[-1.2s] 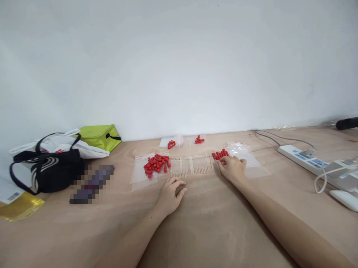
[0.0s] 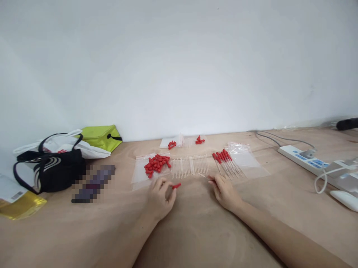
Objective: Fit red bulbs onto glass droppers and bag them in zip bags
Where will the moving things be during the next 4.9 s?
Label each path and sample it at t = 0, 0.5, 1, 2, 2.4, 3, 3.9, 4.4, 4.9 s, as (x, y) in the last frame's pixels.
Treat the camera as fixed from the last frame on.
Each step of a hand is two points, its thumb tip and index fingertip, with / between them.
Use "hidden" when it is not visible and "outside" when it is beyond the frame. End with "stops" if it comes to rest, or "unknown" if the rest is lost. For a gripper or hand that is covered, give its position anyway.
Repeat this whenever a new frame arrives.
red rubber bulb: (177, 186) (184, 190) (186, 185) (189, 192) (189, 191) (187, 193) (225, 154) (223, 156) hidden
clear glass dropper tube: (205, 176) (201, 182) (197, 184) (197, 190) (197, 188) (196, 192) (229, 162) hidden hidden
left hand: (173, 188)/(174, 187) (185, 189)/(188, 190) (188, 187)/(191, 185) (190, 193)/(194, 197) (190, 191)/(193, 195) (190, 194)/(192, 198) (184, 188)/(186, 180) (185, 188)/(187, 184) (184, 186)/(185, 184)
right hand: (212, 183)/(207, 181) (206, 184)/(202, 185) (204, 186)/(198, 186) (204, 187)/(196, 189) (203, 187)/(197, 188) (199, 190)/(197, 195) (225, 159)/(226, 161) (218, 161)/(220, 164) (214, 160)/(215, 163)

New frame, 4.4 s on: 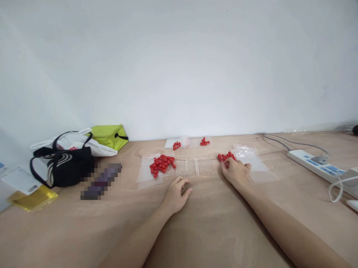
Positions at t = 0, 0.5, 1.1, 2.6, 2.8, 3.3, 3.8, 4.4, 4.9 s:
red rubber bulb: hidden hidden (162, 161) (188, 185) (191, 189) (189, 192) (189, 188) (231, 155) hidden
clear glass dropper tube: hidden hidden hidden (199, 185) (200, 188) (199, 191) (198, 188) (236, 164) hidden
left hand: (190, 189)/(192, 185) (188, 186)/(190, 185) (169, 164)/(169, 161) (191, 186)/(194, 185) (194, 189)/(197, 191) (194, 193)/(196, 195) (191, 189)/(194, 187) stops
right hand: (224, 163)/(226, 166) (219, 162)/(220, 165) (216, 164)/(218, 167) (206, 188)/(199, 188) (208, 186)/(200, 187) (205, 190)/(200, 194) (203, 189)/(201, 191) (231, 162)/(233, 162) (217, 162)/(218, 167)

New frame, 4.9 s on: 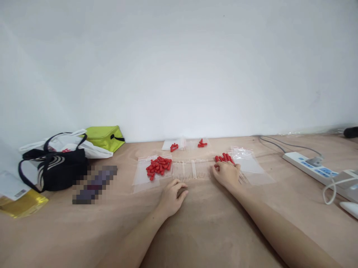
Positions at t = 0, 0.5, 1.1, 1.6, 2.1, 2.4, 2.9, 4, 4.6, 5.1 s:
red rubber bulb: hidden hidden hidden (180, 193) (186, 191) (187, 193) (186, 197) (225, 156) (222, 158) hidden
clear glass dropper tube: hidden hidden (211, 180) (201, 188) (197, 190) (197, 192) (196, 196) (228, 164) (225, 166) hidden
left hand: (186, 191)/(189, 190) (168, 176)/(168, 174) (162, 178)/(160, 178) (182, 197)/(184, 191) (187, 194)/(190, 190) (188, 193)/(192, 196) (190, 198)/(192, 202) (177, 184)/(177, 180) (166, 178)/(166, 178) (155, 175)/(153, 174)
right hand: (214, 165)/(216, 169) (210, 166)/(212, 170) (213, 183)/(213, 185) (207, 189)/(202, 190) (204, 192)/(199, 192) (204, 194)/(197, 195) (204, 196)/(197, 197) (225, 162)/(226, 162) (221, 165)/(222, 167) (208, 166)/(212, 170)

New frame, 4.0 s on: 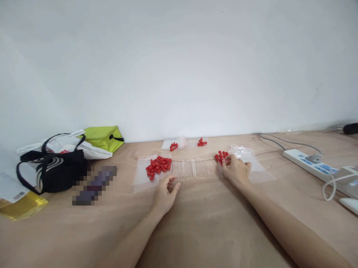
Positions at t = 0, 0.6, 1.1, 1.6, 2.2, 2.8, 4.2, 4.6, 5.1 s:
red rubber bulb: hidden hidden (149, 175) (146, 177) (187, 195) (186, 195) (187, 197) (208, 161) (214, 158)
clear glass dropper tube: hidden hidden hidden hidden (203, 187) (198, 192) (196, 195) (213, 168) hidden
left hand: (177, 184)/(177, 179) (166, 178)/(166, 178) (155, 175)/(153, 174) (152, 174)/(152, 173) (190, 194)/(191, 193) (190, 194)/(193, 194) (191, 197)/(193, 199) (181, 192)/(183, 187) (184, 193)/(186, 191)
right hand: (224, 160)/(226, 161) (221, 163)/(222, 165) (208, 164)/(212, 169) (209, 165)/(212, 169) (209, 191)/(202, 188) (204, 195)/(199, 194) (198, 195)/(194, 198) (216, 172)/(213, 168) (216, 165)/(215, 166)

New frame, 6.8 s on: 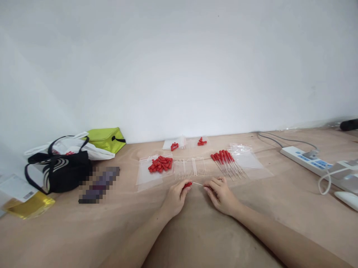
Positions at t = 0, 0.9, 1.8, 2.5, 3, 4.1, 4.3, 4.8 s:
red rubber bulb: (188, 184) (188, 195) (188, 187) (216, 158) hidden hidden hidden hidden
clear glass dropper tube: (199, 185) (198, 193) (197, 192) hidden hidden hidden hidden hidden
left hand: (189, 187)/(193, 184) (193, 195)/(195, 199) (185, 189)/(188, 180) (186, 191)/(189, 189) (185, 188)/(186, 188) (171, 167)/(169, 162) (172, 164)/(170, 160) (178, 169)/(179, 167)
right hand: (207, 189)/(203, 190) (206, 190)/(201, 194) (202, 194)/(204, 199) (217, 163)/(221, 170) (214, 164)/(218, 168) (208, 167)/(210, 170) (209, 165)/(209, 168) (221, 177)/(213, 172)

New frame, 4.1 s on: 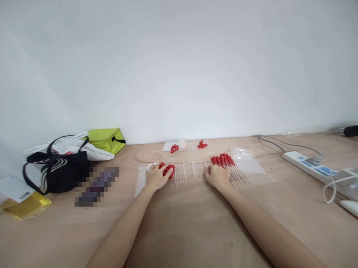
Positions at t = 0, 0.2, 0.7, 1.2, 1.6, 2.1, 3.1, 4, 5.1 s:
red rubber bulb: hidden hidden (173, 171) (188, 189) (187, 190) (188, 197) (197, 169) hidden hidden
clear glass dropper tube: hidden hidden (215, 173) (201, 186) (199, 189) (197, 194) (206, 176) hidden hidden
red rubber bulb: hidden hidden hidden hidden hidden hidden hidden (164, 178) (185, 195)
left hand: (170, 169)/(169, 164) (172, 167)/(170, 162) (177, 171)/(179, 170) (189, 194)/(190, 187) (188, 192)/(192, 191) (190, 196)/(193, 201) (178, 190)/(178, 184) (169, 178)/(167, 176) (185, 196)/(186, 193)
right hand: (209, 170)/(210, 174) (209, 169)/(210, 171) (222, 181)/(213, 175) (207, 189)/(202, 191) (204, 192)/(200, 194) (204, 194)/(197, 195) (208, 179)/(205, 179) (208, 170)/(211, 173) (207, 193)/(202, 194)

